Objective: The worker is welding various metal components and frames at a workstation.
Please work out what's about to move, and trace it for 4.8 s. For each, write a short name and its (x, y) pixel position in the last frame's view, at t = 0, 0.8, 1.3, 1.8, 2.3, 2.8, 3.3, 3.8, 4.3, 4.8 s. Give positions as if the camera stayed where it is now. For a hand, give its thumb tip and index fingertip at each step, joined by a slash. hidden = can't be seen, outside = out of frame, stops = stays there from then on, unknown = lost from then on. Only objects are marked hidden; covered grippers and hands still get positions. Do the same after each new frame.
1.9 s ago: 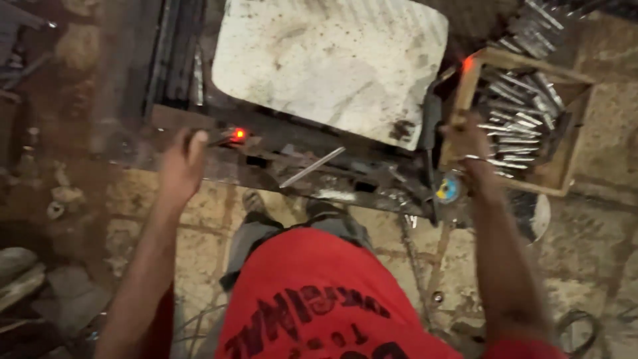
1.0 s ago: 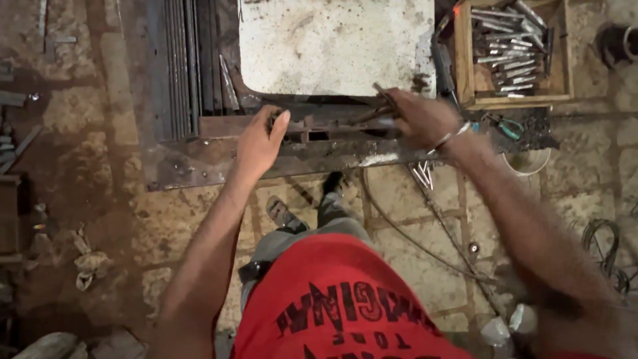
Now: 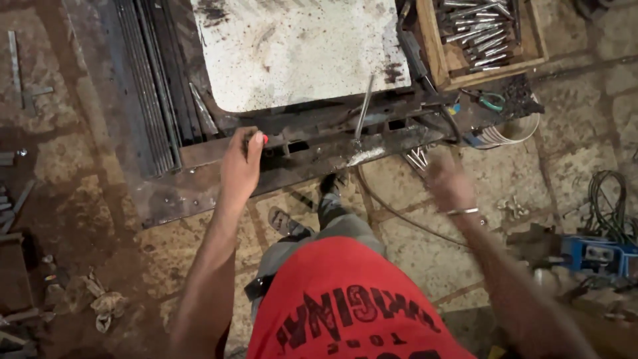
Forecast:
steel bar with two welded pins: (334, 123) (334, 123) (334, 123) (334, 123) (334, 123) (334, 123) (327, 126) outside outside outside
hinged clamp jig with T-handle screw: (344, 135) (340, 129) (337, 133) (322, 139) (336, 145) stops
left hand: (259, 135)/(255, 131) (248, 131)/(249, 126) (261, 141)/(244, 129) (256, 133)/(226, 137) (195, 190)/(196, 194) (174, 144)/(173, 150) (310, 137)/(306, 137) (265, 8)/(265, 11) (216, 51)/(204, 62) (219, 66)/(212, 72)
right hand: (426, 166)/(427, 155) (347, 164)/(349, 151) (408, 139)/(415, 137) (500, 90)/(514, 73) (407, 142)/(407, 139) (456, 84)/(454, 82) (353, 125)/(349, 118) outside (367, 46)/(374, 45) (366, 44)/(374, 46)

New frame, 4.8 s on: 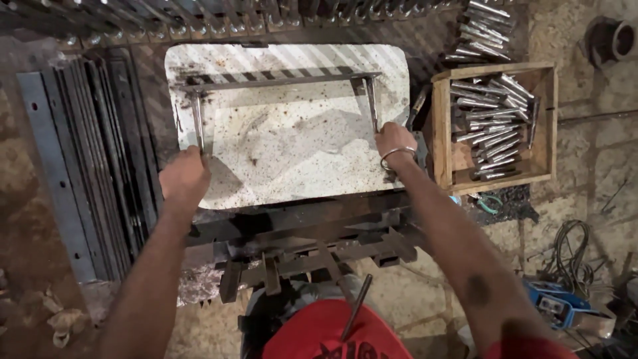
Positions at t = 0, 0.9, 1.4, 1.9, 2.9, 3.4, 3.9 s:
steel bar with two welded pins: (276, 79) (283, 65) (287, 57) (288, 84) (294, 116) (312, 166) (471, 231)
left hand: (205, 157)/(196, 158) (208, 156)/(206, 159) (208, 147)/(209, 149) (215, 167)/(210, 167) (214, 178)/(199, 184) (194, 189)/(178, 195) (343, 237)/(301, 236)
right hand: (376, 134)/(384, 135) (382, 122)/(387, 126) (384, 125)/(387, 127) (388, 138)/(390, 138) (399, 136)/(406, 135) (399, 140)/(405, 137) (586, 196)/(581, 190)

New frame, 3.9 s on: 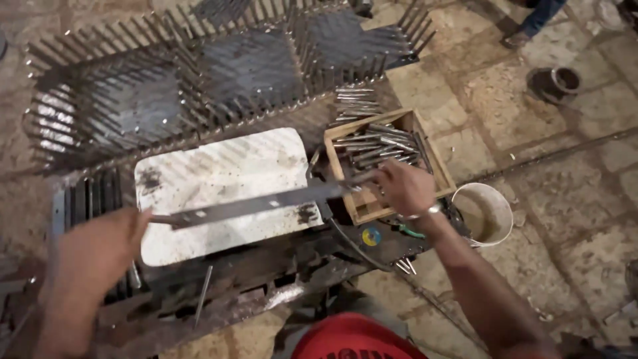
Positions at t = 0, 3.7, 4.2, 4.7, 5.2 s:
steel bar with two welded pins: (257, 205) (351, 28) stops
left hand: (148, 213)/(133, 223) (295, 13)/(290, 12) unknown
right hand: (374, 173)/(380, 171) (440, 34)/(444, 20) unknown

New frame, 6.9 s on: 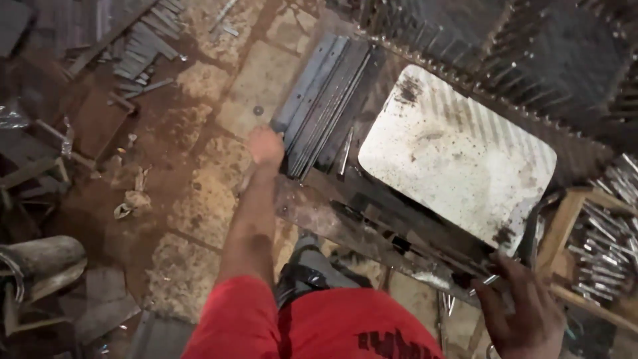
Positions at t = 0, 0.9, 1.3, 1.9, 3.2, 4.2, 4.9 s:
flat steel bar with holes: (303, 85) (446, 180) (510, 271) (501, 253) (426, 237) (434, 238) (434, 241)
left hand: (282, 135)/(267, 129) (357, 213)/(337, 198) (443, 269)/(421, 246) (429, 231)/(418, 216) (375, 208)/(365, 205) (381, 206)/(372, 202) (422, 236)/(416, 232)
right hand: (479, 283)/(498, 258) (541, 250)/(566, 230) (615, 295)/(604, 296) (614, 291)/(609, 285) (494, 267)/(496, 266) (499, 273)/(497, 271) (467, 330)/(472, 327)

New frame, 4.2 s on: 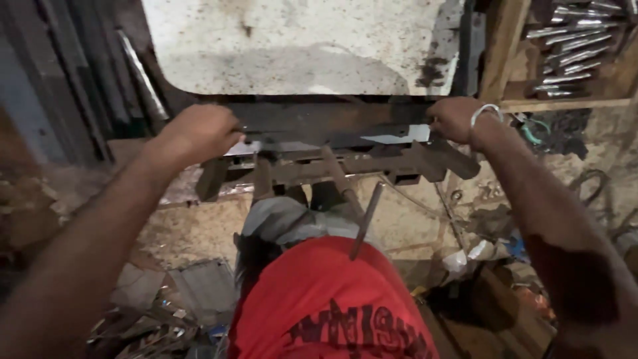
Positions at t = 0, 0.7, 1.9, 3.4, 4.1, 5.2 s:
flat steel bar with holes: (334, 136) (339, 135) (335, 121) (327, 134) (322, 135) (317, 136)
hinged clamp jig with T-handle screw: (336, 167) (336, 167) (347, 158) (322, 221) (317, 244) (320, 219)
left hand: (239, 141)/(229, 137) (322, 137)/(315, 133) (323, 110)/(325, 108) (319, 117)/(325, 114) stops
right hand: (434, 129)/(434, 124) (397, 232)/(404, 223) (307, 162)/(347, 154) (379, 225)/(358, 203) (345, 260)/(351, 240) (330, 211)/(376, 198)

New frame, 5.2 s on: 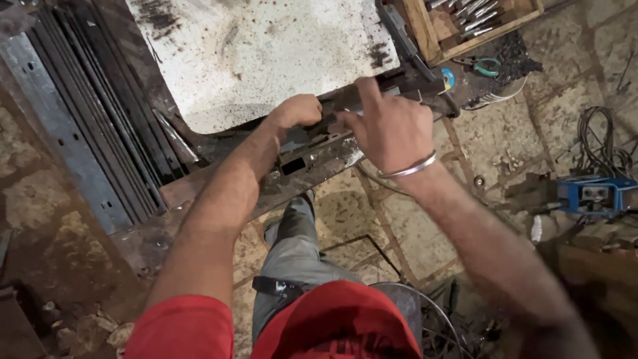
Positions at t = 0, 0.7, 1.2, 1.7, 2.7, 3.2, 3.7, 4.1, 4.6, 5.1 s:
hinged clamp jig with T-handle screw: (339, 146) (331, 146) (361, 131) (364, 127) (354, 143) stops
shiny steel pin: hidden hidden hidden hidden (499, 28) (447, 94) (439, 96) (424, 92) stops
left hand: (313, 119)/(318, 118) (318, 83)/(316, 84) (366, 129)/(363, 112) (353, 124)/(331, 117) (440, 131)/(424, 130) (449, 96)/(432, 86) (446, 96)/(425, 88) (436, 92)/(415, 87) stops
right hand: (339, 117)/(366, 86) (407, 137)/(433, 110) (466, 110)/(475, 98) (479, 17)/outside (507, 23)/(513, 10) (456, 94)/(460, 84) (447, 98)/(445, 84) (443, 112)/(436, 103) (401, 124)/(390, 120) (500, 106)/(502, 85)

